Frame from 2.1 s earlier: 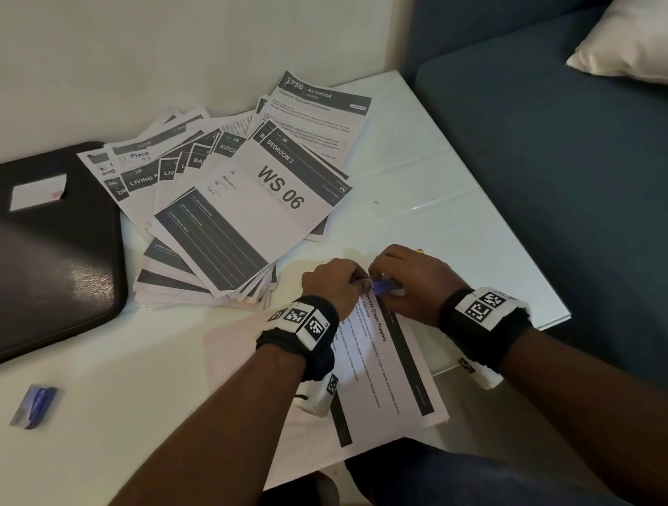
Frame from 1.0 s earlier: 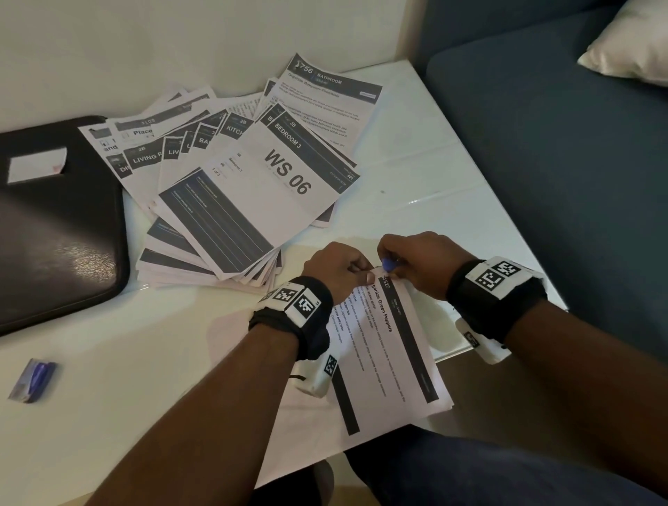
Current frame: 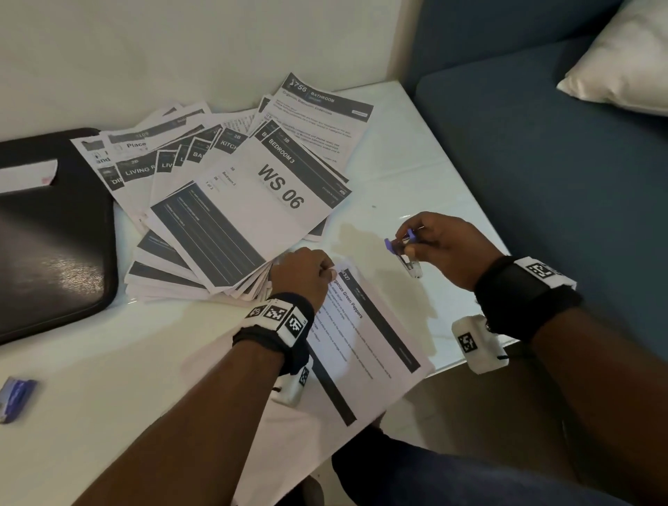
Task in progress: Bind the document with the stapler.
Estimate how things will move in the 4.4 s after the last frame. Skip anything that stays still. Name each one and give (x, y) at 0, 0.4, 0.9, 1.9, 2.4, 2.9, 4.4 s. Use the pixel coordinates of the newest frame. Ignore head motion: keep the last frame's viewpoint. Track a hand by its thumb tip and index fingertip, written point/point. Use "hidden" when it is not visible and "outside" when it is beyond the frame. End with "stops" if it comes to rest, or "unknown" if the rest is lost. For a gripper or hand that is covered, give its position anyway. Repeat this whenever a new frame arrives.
blue and silver stapler: (405, 254) (390, 259) (388, 267) (416, 264) (418, 262) (433, 270) (433, 270)
left hand: (333, 266)/(332, 272) (342, 237)/(346, 225) (370, 253)/(367, 255) (145, 316)/(146, 287) (329, 308)/(305, 264) (328, 303)/(305, 270) (317, 274)/(315, 276)
right hand: (407, 248)/(404, 244) (395, 261)/(392, 249) (387, 263)/(389, 250) (421, 260)/(424, 256) (415, 259)/(421, 240) (396, 354)/(397, 313) (353, 323)/(343, 256)

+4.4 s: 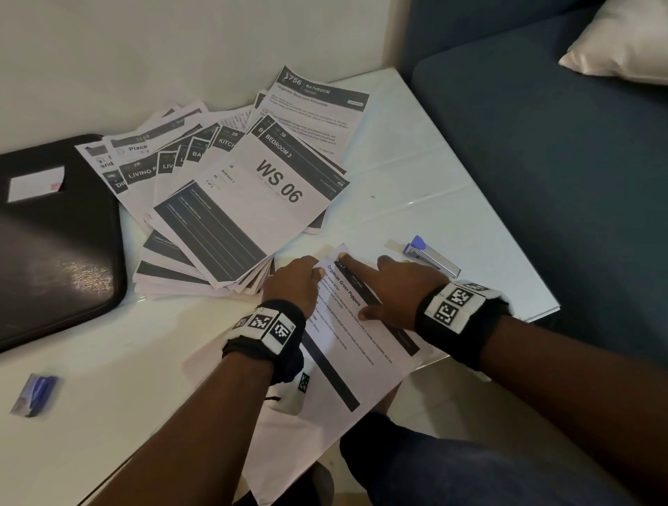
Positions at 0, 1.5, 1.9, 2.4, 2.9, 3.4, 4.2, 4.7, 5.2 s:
blue and silver stapler: (432, 257) (386, 241) (379, 268) (380, 269) (378, 271) (376, 269) (372, 268) stops
left hand: (318, 266)/(317, 268) (332, 265)/(328, 279) (336, 266)/(336, 272) (339, 277)/(342, 278) (339, 276)/(343, 275) (338, 277)/(339, 276) (363, 273)/(353, 263) (371, 290)/(353, 280) (355, 293)/(347, 255)
right hand: (355, 311)/(342, 246) (384, 251)/(387, 251) (372, 266)/(385, 277) (367, 282)/(366, 266) (361, 289)/(359, 265) (359, 287)/(356, 266) (353, 285)/(353, 268) (354, 284)/(354, 273) (356, 292)/(353, 266)

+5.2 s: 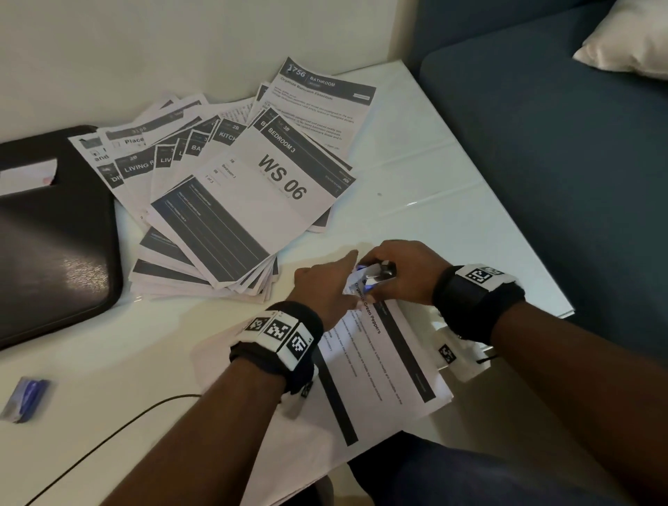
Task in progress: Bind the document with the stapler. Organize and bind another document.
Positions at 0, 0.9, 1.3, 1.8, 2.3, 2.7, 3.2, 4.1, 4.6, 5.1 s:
blue and silver stapler: (377, 273) (430, 255) stops
"Organize Green Peppers" document: (326, 381) (301, 353) (178, 310) (72, 292) (14, 267) (6, 259) outside outside stops
left hand: (363, 296)/(355, 255) (291, 246)/(286, 245) outside outside outside outside outside (176, 268)/(181, 248) (247, 282)/(232, 244) (227, 262)/(231, 256)
right hand: (365, 295)/(361, 267) (389, 252)/(388, 238) (191, 272)/(220, 226) (127, 302)/(126, 296) (86, 283)/(82, 287) (83, 275)/(85, 274) (75, 289)/(87, 280) (259, 264)/(280, 262) (320, 259)/(334, 259) (310, 258)/(325, 266)

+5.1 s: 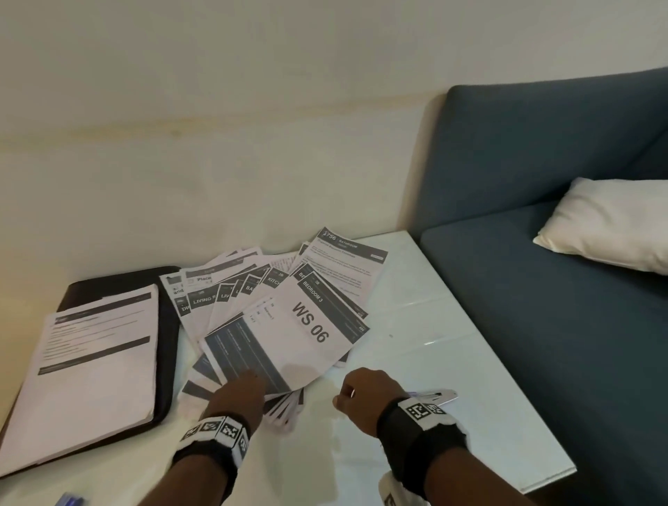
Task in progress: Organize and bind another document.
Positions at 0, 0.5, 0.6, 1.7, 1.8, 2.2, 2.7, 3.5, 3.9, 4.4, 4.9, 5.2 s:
WS 06 Bedroom 3 sheet: (288, 331) (306, 376) (299, 395) (267, 380) (253, 383) (182, 341) (176, 362) (167, 372) (165, 377) (204, 373) (248, 364) (240, 373)
WS 08 Bedroom 3 sheet: hidden (260, 332) (260, 332) (260, 332) (260, 332) (260, 332) (260, 332) (294, 328) (296, 328) (305, 306) (325, 374) (318, 374)
left hand: (261, 391)/(264, 384) (315, 426)/(298, 424) (316, 456)/(295, 451) (184, 379)/(159, 352) (173, 367)/(172, 352) (75, 345)/(81, 333) (108, 372)/(118, 363) (114, 357)/(111, 352) (108, 356)/(107, 347) (137, 338)/(145, 332) (173, 333)/(185, 322) (176, 333)/(175, 314)
right hand: (333, 396)/(345, 403) (339, 362)/(341, 382) (346, 391)/(347, 387) (305, 358)/(303, 341) (287, 359)/(284, 339) (259, 399)/(257, 388) (281, 409)/(263, 403) (344, 332)/(365, 310) (358, 301)/(360, 301) (361, 257)/(354, 252) (355, 291)/(337, 282) (302, 310)/(305, 297)

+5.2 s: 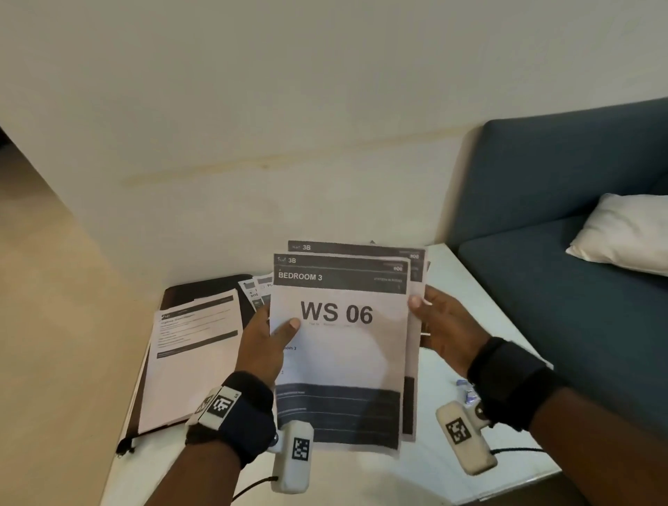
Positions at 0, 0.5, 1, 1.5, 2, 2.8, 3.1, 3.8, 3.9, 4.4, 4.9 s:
WS 06 Bedroom 3 sheet: (337, 349) (345, 339) (363, 347) (376, 367) (334, 338) (266, 355) (270, 369) (277, 359) (283, 358) (311, 355) (330, 342)
WS 10 Washroom sheet: hidden hidden hidden (342, 311) (345, 322) (347, 333) (348, 335) (357, 327) (361, 328) (378, 353) (400, 373)
left hand: (295, 317)/(291, 303) (303, 328)/(305, 315) (328, 335)/(330, 326) (345, 374)/(345, 366) (309, 343)/(307, 329) (239, 353)/(237, 352) (243, 363)/(240, 366) (246, 356)/(246, 354) (249, 353)/(249, 352) (273, 343)/(275, 341) (284, 337)/(282, 325)
right hand: (403, 295)/(393, 289) (392, 329)/(385, 312) (399, 326)/(392, 319) (400, 382)/(395, 359) (375, 324)/(370, 322) (385, 323)/(403, 318) (391, 325)/(408, 315) (403, 302)/(402, 305) (397, 297)/(395, 296) (369, 281)/(364, 282) (359, 331)/(360, 318)

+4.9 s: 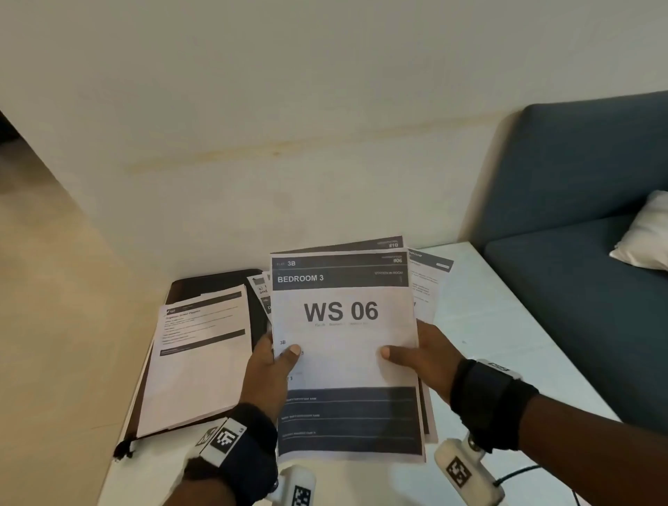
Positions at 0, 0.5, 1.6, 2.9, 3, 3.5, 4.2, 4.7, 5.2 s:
WS 06 Bedroom 3 sheet: (345, 352) (375, 372) (281, 332) (272, 321) (295, 323) (367, 345) (382, 381) (363, 350) (263, 332)
WS 11 Kitchen sheet: hidden (363, 315) (363, 338) (420, 305) (418, 305) (459, 368) hidden hidden hidden
left hand: (294, 343)/(292, 329) (347, 387)/(338, 361) (248, 346)/(246, 346) (238, 339)/(236, 332) (257, 340)/(256, 331) (312, 339)/(320, 336) (358, 379)/(340, 351) (331, 360)/(328, 351) (230, 340)/(224, 336)
right hand: (379, 341)/(380, 326) (408, 375)/(400, 350) (393, 322)/(402, 334) (467, 293)/(466, 282) (467, 299)/(459, 292) (415, 330)/(414, 315) (415, 382)/(412, 361) (396, 372)/(396, 364) (379, 347)/(406, 350)

